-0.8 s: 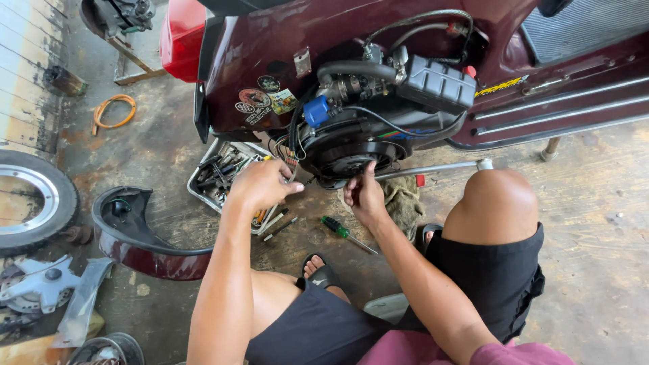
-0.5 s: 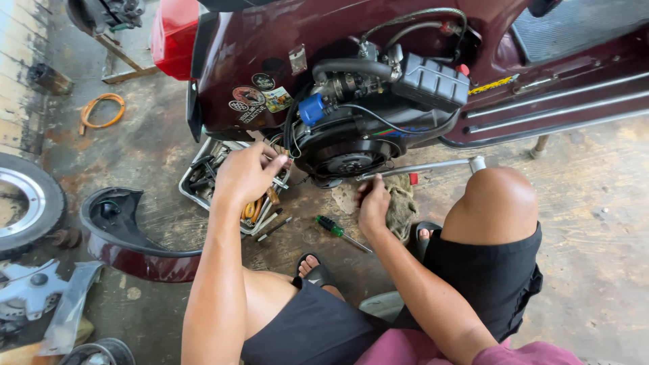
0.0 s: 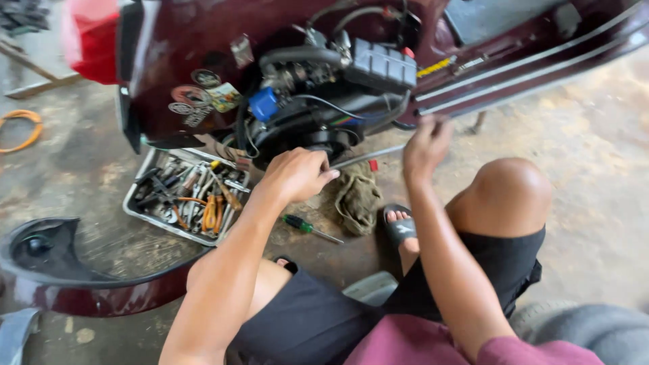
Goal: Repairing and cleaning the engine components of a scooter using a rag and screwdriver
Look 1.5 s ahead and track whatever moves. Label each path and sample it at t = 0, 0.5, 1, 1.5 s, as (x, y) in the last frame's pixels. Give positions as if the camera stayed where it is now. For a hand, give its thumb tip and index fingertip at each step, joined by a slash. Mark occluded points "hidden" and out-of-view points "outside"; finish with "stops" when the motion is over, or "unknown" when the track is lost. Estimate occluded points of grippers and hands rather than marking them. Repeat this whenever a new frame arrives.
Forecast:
long silver metal lever: (370, 155) (373, 160) (370, 169) (370, 170)
left hand: (331, 173)/(323, 174) (412, 180)/(405, 142) (400, 173)/(407, 152) (400, 176)/(407, 153)
right hand: (427, 118)/(423, 121) (468, 134)/(467, 139) (460, 151)/(459, 153) (459, 151)/(457, 153)

